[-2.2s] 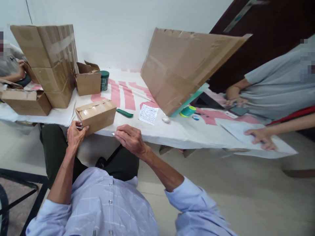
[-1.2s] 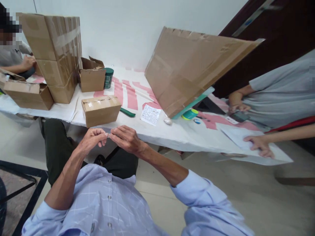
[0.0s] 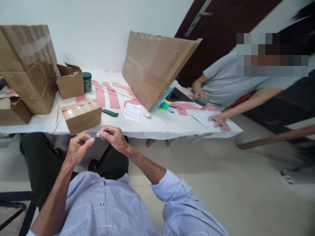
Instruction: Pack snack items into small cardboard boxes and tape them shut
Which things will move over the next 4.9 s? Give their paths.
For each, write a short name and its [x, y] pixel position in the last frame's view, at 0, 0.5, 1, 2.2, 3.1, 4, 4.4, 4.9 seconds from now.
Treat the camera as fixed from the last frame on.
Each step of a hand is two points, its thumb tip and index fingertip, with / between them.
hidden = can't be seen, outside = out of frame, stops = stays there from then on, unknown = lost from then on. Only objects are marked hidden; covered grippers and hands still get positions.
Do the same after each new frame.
small cardboard box: [82, 116] [82, 116] [84, 113] [78, 126] [76, 128] [76, 133] stops
green utility knife: [110, 113] [110, 113] [110, 113] [110, 113] [107, 111] [87, 120] [84, 122] [97, 116]
left hand: [94, 138]/[89, 144] [74, 130]/[54, 117] [78, 125]/[64, 109] [72, 140]/[58, 120] [79, 142]/[58, 120] [69, 151]/[66, 130] [68, 152]/[64, 128] [66, 151]/[59, 125]
right hand: [100, 132]/[102, 135] [128, 110]/[130, 113] unknown

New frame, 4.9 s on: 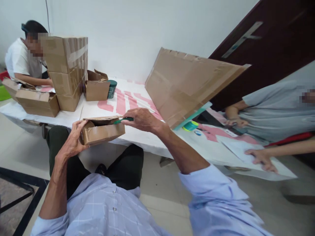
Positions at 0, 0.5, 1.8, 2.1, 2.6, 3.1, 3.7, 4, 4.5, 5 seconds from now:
small cardboard box: [103, 131] [100, 131] [100, 134] [100, 133] [100, 132] [106, 135] [108, 135] [106, 133] [101, 120] [99, 121]
green utility knife: [125, 119] [129, 123] [135, 125] stops
red snack packet: hidden hidden [103, 133] [103, 133] [103, 133] [104, 134] [105, 135] [105, 136] [127, 99] [113, 135]
left hand: [88, 145]/[88, 120] [88, 145]/[81, 118] [88, 146]/[80, 120] [88, 146]/[80, 120] [88, 146]/[80, 119] [92, 146]/[88, 120] [93, 147]/[90, 121] [93, 147]/[88, 121] [91, 129]/[85, 106] [98, 135]/[95, 117]
right hand: [121, 120]/[123, 121] [130, 118]/[130, 119] [108, 145]/[107, 143] [104, 150]/[102, 140] [107, 141]/[104, 140] [104, 139]/[102, 133] [104, 139]/[101, 135] [107, 131]/[103, 132] [130, 98]/[126, 96] [114, 131]/[108, 130]

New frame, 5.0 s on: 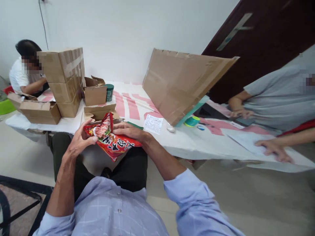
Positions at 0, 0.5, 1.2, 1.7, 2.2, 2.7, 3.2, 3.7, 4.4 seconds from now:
small cardboard box: [98, 117] [98, 117] [98, 117] [98, 117] [98, 117] [106, 114] stops
red snack packet: [111, 138] [96, 106] [99, 110] [83, 91] [89, 99] [95, 105] stops
left hand: [97, 139]/[93, 122] [87, 105]/[79, 108] [94, 113]/[89, 110] [82, 96]/[76, 91] unknown
right hand: [111, 134]/[106, 133] [126, 102]/[112, 102] [112, 104]/[108, 104] [120, 104]/[122, 106] [123, 114]/[122, 112] [118, 119]/[116, 116] [120, 122]/[116, 121] [121, 123]/[118, 124] [124, 124]/[120, 123]

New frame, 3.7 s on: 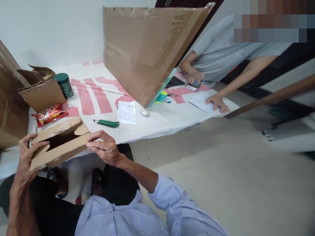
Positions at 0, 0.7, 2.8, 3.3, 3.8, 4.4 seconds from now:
small cardboard box: [62, 144] [67, 143] hidden hidden [70, 145] [70, 145]
whitish garlic-like bulb: [145, 113] [145, 113] [146, 111] [143, 109] [120, 137] [86, 202]
left hand: [50, 155]/[50, 145] [54, 152]/[56, 147] unknown
right hand: [89, 146]/[85, 149] [93, 147]/[86, 150] [149, 110]/[148, 109] [145, 109]/[145, 108] [125, 139]/[125, 137] [93, 210]/[87, 213]

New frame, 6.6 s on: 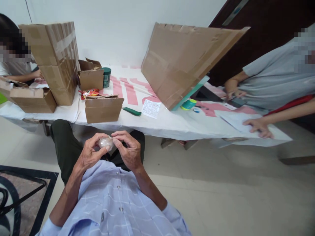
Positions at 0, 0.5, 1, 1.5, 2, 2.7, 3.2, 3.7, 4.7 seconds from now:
whitish garlic-like bulb: [106, 143] [105, 146] [108, 150] [111, 137] [111, 136] [115, 138] [113, 134] [120, 135] [125, 129]
left hand: [110, 147]/[109, 140] [109, 151]/[109, 142] [111, 155]/[114, 148] [116, 144]/[109, 133] [117, 144]/[113, 129] [114, 136]/[113, 131] [111, 130]/[109, 126] [119, 131]/[119, 129] [124, 134]/[118, 124]
right hand: [115, 139]/[112, 143] [112, 142]/[113, 145] [115, 144]/[105, 147] [118, 137]/[112, 139] [118, 136]/[116, 131] [120, 139]/[115, 133] [114, 138]/[112, 126] [120, 141]/[114, 129] [124, 134]/[127, 122]

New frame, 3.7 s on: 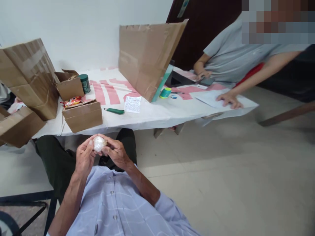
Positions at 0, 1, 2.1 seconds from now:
whitish garlic-like bulb: [99, 143] [106, 134] [147, 104]
left hand: [95, 140]/[99, 136] [105, 140]/[100, 130] [81, 140]/[75, 134]
right hand: [100, 148]/[95, 137] [107, 139]/[107, 127] [146, 105]/[149, 105]

